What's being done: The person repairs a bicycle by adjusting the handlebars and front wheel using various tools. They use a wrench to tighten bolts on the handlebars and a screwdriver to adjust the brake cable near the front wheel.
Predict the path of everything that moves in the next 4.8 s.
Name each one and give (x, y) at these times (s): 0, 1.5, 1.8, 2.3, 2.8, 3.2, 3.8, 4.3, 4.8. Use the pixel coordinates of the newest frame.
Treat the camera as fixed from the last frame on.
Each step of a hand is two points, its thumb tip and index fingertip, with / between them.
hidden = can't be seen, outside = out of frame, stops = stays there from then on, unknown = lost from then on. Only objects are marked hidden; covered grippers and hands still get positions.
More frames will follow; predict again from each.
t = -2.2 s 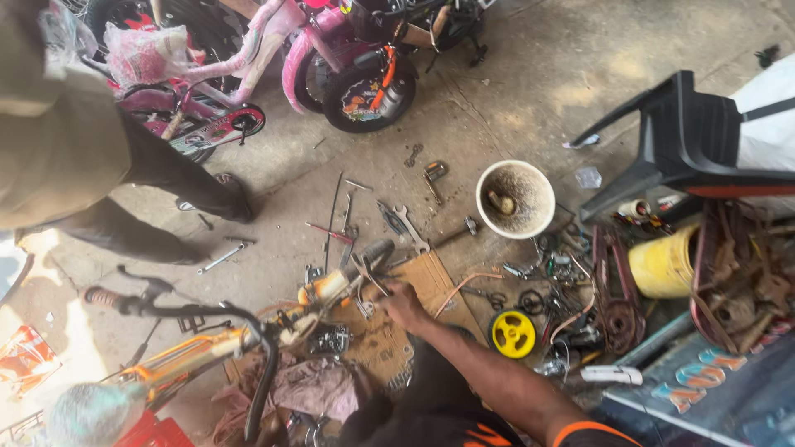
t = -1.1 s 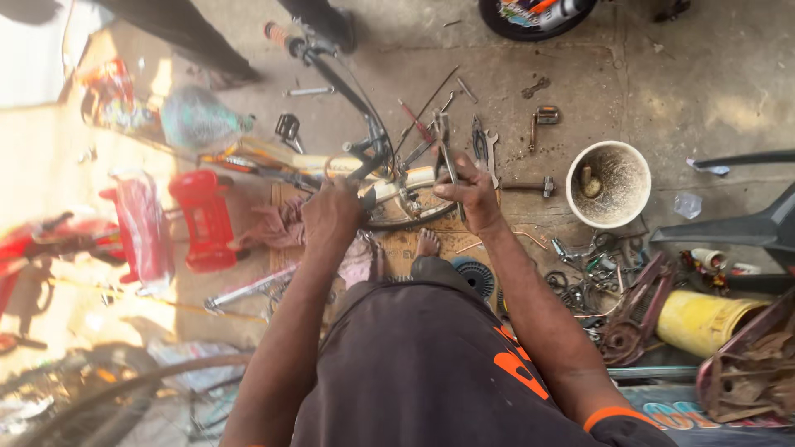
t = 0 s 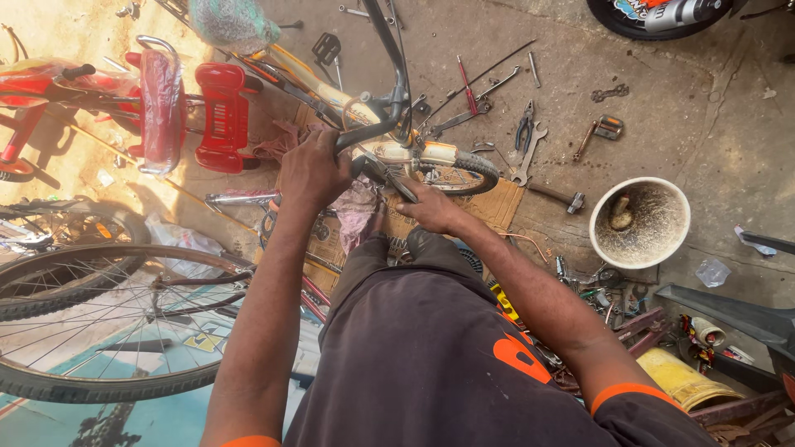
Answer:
large silver pliers: (391, 180) (395, 183) (410, 184) (400, 168) (404, 182) (404, 188) (384, 190) (373, 177) (371, 164)
left hand: (344, 154)/(337, 136) (354, 159)/(342, 134) (354, 158)/(347, 150) (354, 139)/(347, 126) (349, 141)/(339, 136) (344, 154)/(336, 141) (334, 152)/(325, 140) (337, 148)/(328, 138) (335, 142)/(330, 138)
right hand: (401, 209)/(395, 180) (386, 204)/(395, 181) (426, 199)/(426, 174) (392, 195)/(399, 169) (405, 210)/(411, 179) (410, 213)/(411, 186) (389, 219)/(389, 177) (373, 199)/(375, 160) (381, 180)/(376, 167)

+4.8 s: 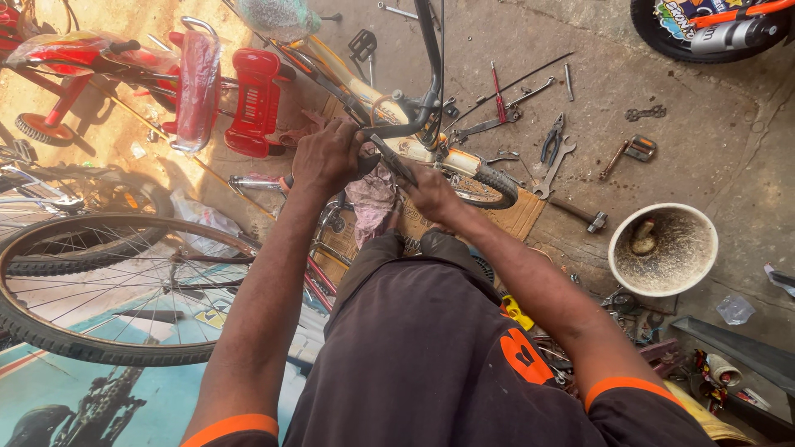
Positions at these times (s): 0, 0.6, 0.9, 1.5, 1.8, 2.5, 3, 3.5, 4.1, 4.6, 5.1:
large silver pliers: (394, 161) (409, 168) (408, 170) (402, 168) (396, 171) (400, 162) (402, 165) (401, 164) (401, 162) (413, 143) (532, 183)
left hand: (361, 135)/(357, 131) (358, 137)/(354, 131) (364, 137)/(357, 132) (363, 133)/(355, 131) (366, 132)/(358, 130) (367, 128)/(362, 127) (367, 128)/(362, 128) (367, 129)/(361, 130) (366, 128)/(359, 132) (379, 138)/(361, 128) (367, 136)/(360, 128)
right hand: (401, 178)/(398, 165) (423, 179)/(406, 159) (419, 186)/(406, 179) (405, 192)/(403, 180) (392, 198)/(399, 155) (395, 181)/(405, 164) (405, 194)/(402, 160) (401, 189)/(405, 155) (384, 193)/(400, 182) (436, 166)/(434, 164) (510, 205)/(507, 198)

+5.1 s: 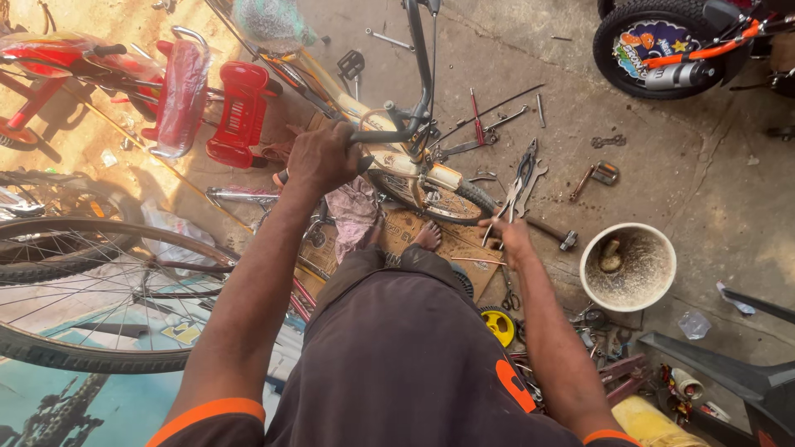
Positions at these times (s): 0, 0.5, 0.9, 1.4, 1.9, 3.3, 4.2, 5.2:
large silver pliers: (512, 199) (427, 162) (426, 144) (405, 174) (396, 183) (388, 185) (401, 177) (397, 189)
left hand: (357, 144)/(351, 136) (341, 152)/(322, 156) (335, 148)/(325, 151) (343, 153)/(330, 148) (347, 153)/(334, 150) (357, 168)/(329, 142) (359, 169)/(332, 149) (334, 181)/(328, 141)
right hand: (491, 219)/(488, 212) (432, 183)/(432, 152) (441, 170)/(432, 147) (416, 201)/(410, 176) (402, 209)/(398, 170) (387, 208)/(385, 176) (417, 184)/(409, 161) (409, 212)/(405, 177)

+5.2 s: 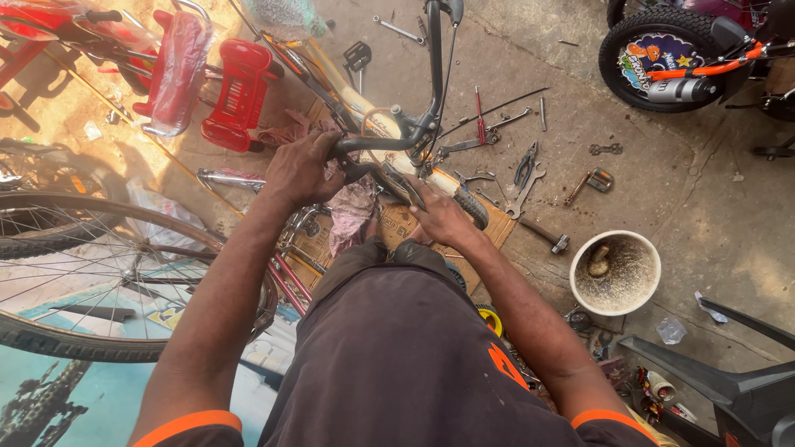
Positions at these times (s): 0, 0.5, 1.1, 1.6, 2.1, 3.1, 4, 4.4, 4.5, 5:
cream and orange child's bicycle: (373, 118) (372, 119) (377, 119) (374, 107) (371, 99) (371, 100) (368, 107) (384, 117) stops
large silver pliers: (401, 185) (400, 185) (402, 202) (418, 189) (445, 170) (437, 188) (460, 169) (383, 170) (369, 177) (362, 169)
left hand: (341, 175)/(337, 134) (352, 170)/(339, 143) (359, 160)/(345, 142) (385, 157)/(373, 146) (399, 147)/(404, 162) (385, 148)/(398, 143) (381, 170)/(374, 138) (332, 151)/(334, 136) (319, 154)/(323, 145) (305, 197)/(304, 193)
right hand: (412, 210)/(410, 173) (405, 204)/(402, 173) (400, 218)/(406, 194) (408, 210)/(421, 186) (432, 189)/(453, 169) (426, 207)/(442, 184) (447, 192)/(443, 172) (391, 196)/(385, 180) (379, 203)/(375, 188) (362, 195)/(358, 184)

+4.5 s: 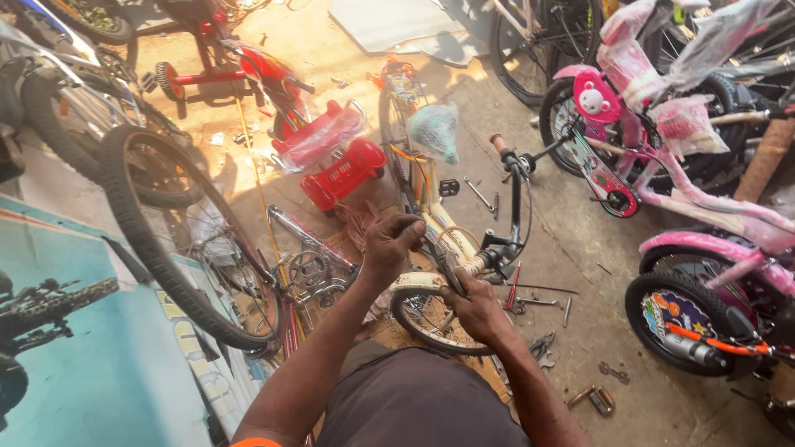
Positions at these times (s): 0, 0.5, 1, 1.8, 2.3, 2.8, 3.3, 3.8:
large silver pliers: (445, 264) (439, 259) (425, 255) (576, 338) (580, 338) (524, 306) (583, 401) (583, 437)
left hand: (420, 228)/(424, 224) (382, 254)/(381, 252) (307, 188)/(310, 190) (469, 262)/(458, 243) (461, 268)/(460, 236) (463, 267)/(458, 234) (468, 266)/(463, 232) (463, 261)/(469, 235)
right hand: (443, 288)/(442, 276) (426, 277)/(423, 269) (417, 271)/(414, 264) (563, 340)/(563, 329) (563, 341)/(565, 333) (512, 310)/(514, 304) (579, 389)/(575, 388) (581, 424)/(575, 421)

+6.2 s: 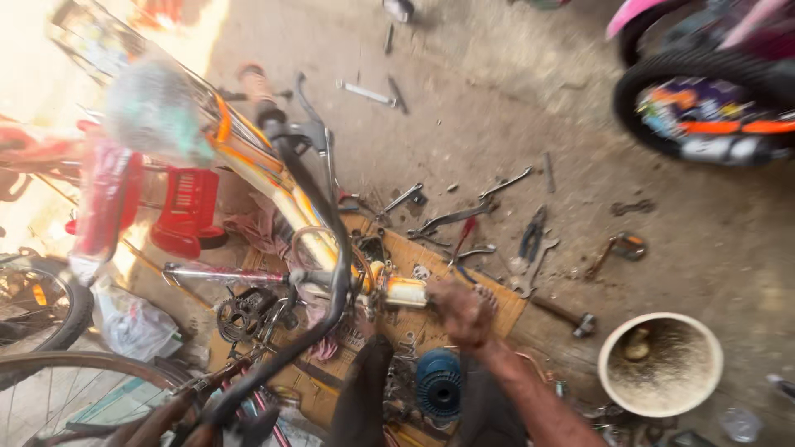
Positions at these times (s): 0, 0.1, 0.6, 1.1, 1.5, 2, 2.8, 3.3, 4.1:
cream and orange child's bicycle: hidden (304, 240) (252, 315) (243, 327) (251, 336) (261, 328) (270, 319) (280, 290) (279, 291)
thin black brake cable: hidden (405, 337) (282, 389) (315, 404) (350, 405) (374, 350) (372, 330) (369, 331) (337, 335)
right hand: (439, 300)/(434, 282) (424, 328)/(406, 317) (343, 391)/(317, 354) (328, 401)/(331, 363) (366, 396)/(369, 377) (394, 346)/(386, 323) (386, 327)/(376, 315) (380, 325)/(380, 310) (336, 325)/(353, 320)

